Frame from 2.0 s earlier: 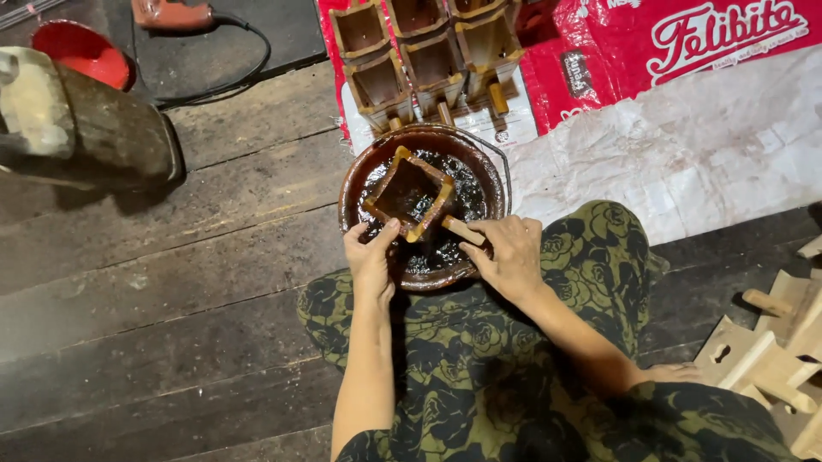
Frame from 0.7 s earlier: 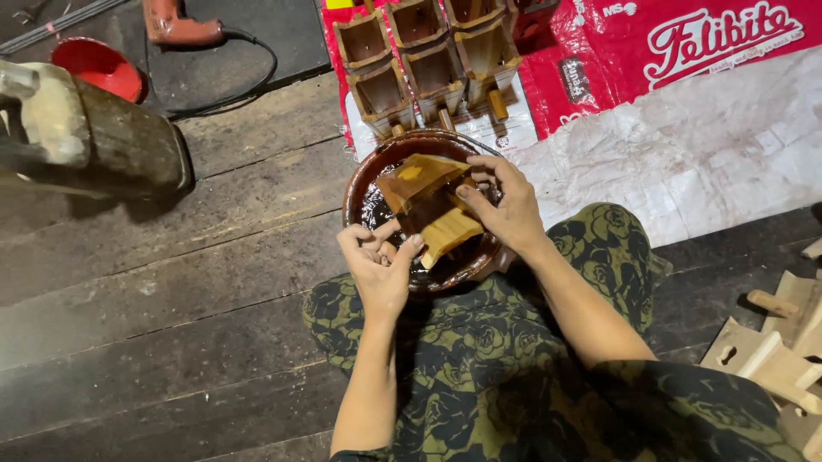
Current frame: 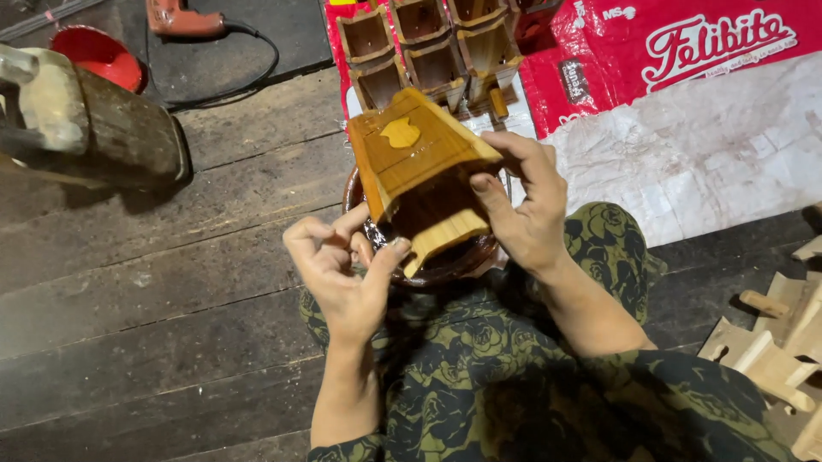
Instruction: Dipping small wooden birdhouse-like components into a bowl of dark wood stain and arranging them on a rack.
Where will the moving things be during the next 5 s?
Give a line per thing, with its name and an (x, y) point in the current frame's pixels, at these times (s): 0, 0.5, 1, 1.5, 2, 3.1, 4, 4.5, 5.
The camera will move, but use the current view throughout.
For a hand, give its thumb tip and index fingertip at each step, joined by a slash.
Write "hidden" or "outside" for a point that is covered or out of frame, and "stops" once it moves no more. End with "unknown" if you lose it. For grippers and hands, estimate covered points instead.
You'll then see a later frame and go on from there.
small wooden birdhouse with peg: (424, 177) (431, 215) (435, 213) stops
left hand: (402, 238)/(332, 232) (419, 267)/(366, 234) (417, 256)/(372, 230) (417, 260)/(373, 235) (418, 253)/(378, 231) (428, 263)/(380, 234) (427, 259)/(380, 228) stops
right hand: (472, 176)/(485, 136) (469, 222)/(493, 203) (459, 210)/(476, 199) (463, 216)/(484, 200) (466, 212)/(488, 198) (475, 214)/(494, 200) (473, 214)/(495, 198) (463, 207)/(486, 191) (468, 214)/(490, 196)

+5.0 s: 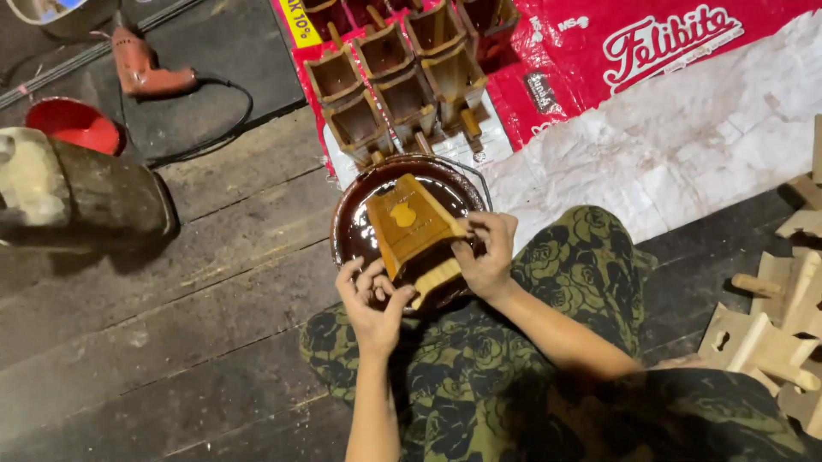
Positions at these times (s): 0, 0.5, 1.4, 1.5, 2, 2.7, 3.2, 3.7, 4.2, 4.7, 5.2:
small wooden birdhouse with peg: (416, 234) (413, 242) (542, 83) (531, 81) (508, 69) (510, 65) (508, 89) stops
left hand: (410, 283)/(362, 262) (403, 280)/(359, 264) (312, 280)/(267, 291) (313, 276)/(271, 286) (319, 267)/(277, 276) (321, 265)/(278, 273) (318, 273)/(278, 283) (315, 288)/(277, 304) (304, 295)/(268, 309) (299, 293)/(259, 307) (432, 288)/(377, 232)
right hand: (450, 236)/(468, 216) (445, 236)/(457, 218) (560, 52)/(578, 51) (547, 48)/(565, 49) (521, 39)/(538, 39) (520, 37)/(537, 40) (580, 84)/(584, 91) outside outside (607, 355)/(610, 341) (544, 239)/(538, 225)

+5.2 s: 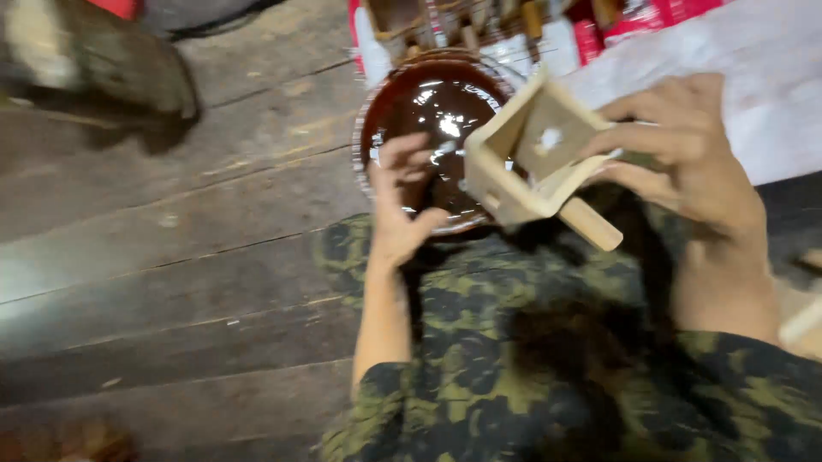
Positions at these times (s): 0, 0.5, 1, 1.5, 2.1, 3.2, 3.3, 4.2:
small wooden birdhouse with peg: (537, 151) (416, 177) (414, 156) (420, 145) (424, 148) (412, 149) (409, 151) (418, 135)
left hand: (454, 209)/(402, 136) (439, 216)/(403, 164) (388, 187)/(342, 140) (275, 242)/(293, 198) (277, 232)/(297, 190) (279, 229)/(300, 189) (278, 228)/(299, 189) (374, 165)/(355, 161)
right hand: (601, 169)/(597, 152) (500, 176)/(493, 134) (473, 176)/(479, 148) (452, 162)/(461, 141) (444, 171)/(452, 151) (421, 147)/(429, 139) (417, 147)/(426, 139) (457, 167)/(469, 148)

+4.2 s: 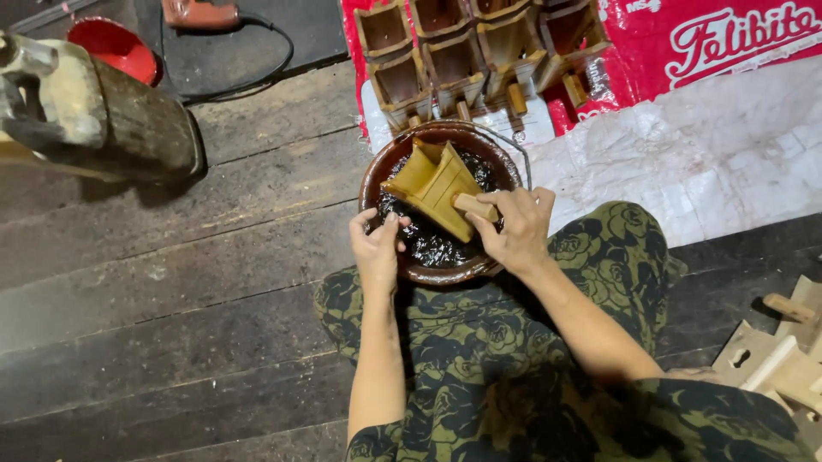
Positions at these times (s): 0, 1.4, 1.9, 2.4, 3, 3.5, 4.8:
small wooden birdhouse with peg: (434, 187) (447, 193) (450, 199) (454, 185) (453, 173) (449, 173) (455, 203)
left hand: (394, 213)/(374, 210) (433, 214)/(393, 213) (437, 220)/(401, 218) (440, 220)/(392, 220) (436, 218)/(377, 219) (432, 237)/(374, 232) (448, 260)/(406, 234)
right hand: (469, 215)/(480, 199) (514, 211)/(525, 193) (508, 203)/(515, 189) (483, 178)/(503, 149) (486, 168)/(503, 134) (497, 183)/(527, 147) (498, 218)/(523, 195)

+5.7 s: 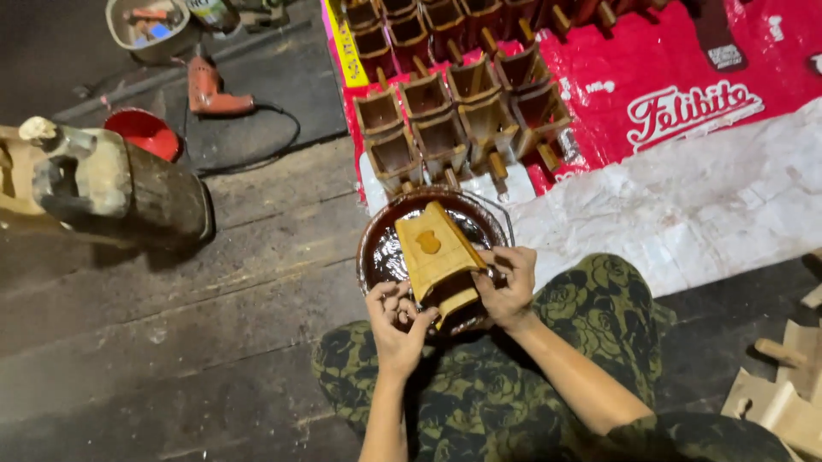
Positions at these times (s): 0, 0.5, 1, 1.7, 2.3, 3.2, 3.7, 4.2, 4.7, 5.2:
small wooden birdhouse with peg: (438, 257) (439, 261) (439, 251) (434, 263) (438, 254) (432, 248) (438, 259) (436, 253) (431, 252) (435, 239)
left hand: (435, 308)/(394, 286) (430, 298)/(397, 280) (434, 301)/(395, 278) (428, 295)/(390, 279) (429, 302)/(392, 285) (440, 270)/(407, 236) (444, 268)/(414, 216) (431, 284)/(381, 275) (419, 270)/(371, 267) (424, 280)/(365, 266)
right hand: (472, 266)/(494, 246) (464, 256)/(482, 237) (469, 258)/(493, 237) (464, 253)/(483, 234) (470, 266)/(490, 246) (447, 256)/(426, 215) (438, 243)/(422, 215) (459, 237)/(482, 205) (449, 239)/(470, 206) (475, 239)/(496, 203)

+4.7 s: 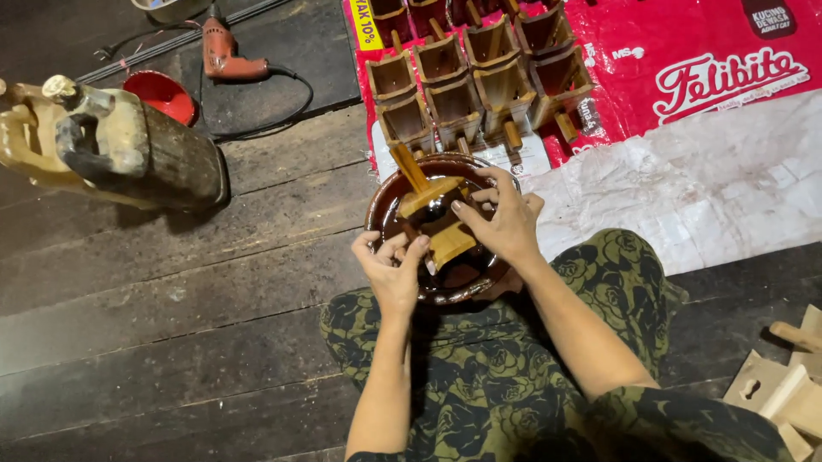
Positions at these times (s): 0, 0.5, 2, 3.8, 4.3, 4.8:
small wooden birdhouse with peg: (439, 221) (443, 206) (673, 135) (599, 7) (603, 8) (600, 16)
left hand: (427, 239)/(380, 234) (430, 246)/(372, 230) (321, 284)/(280, 288) unknown
right hand: (458, 208)/(481, 175) (484, 206)/(507, 170) (729, 125)/(761, 122) outside outside (649, 1)/(663, 3)

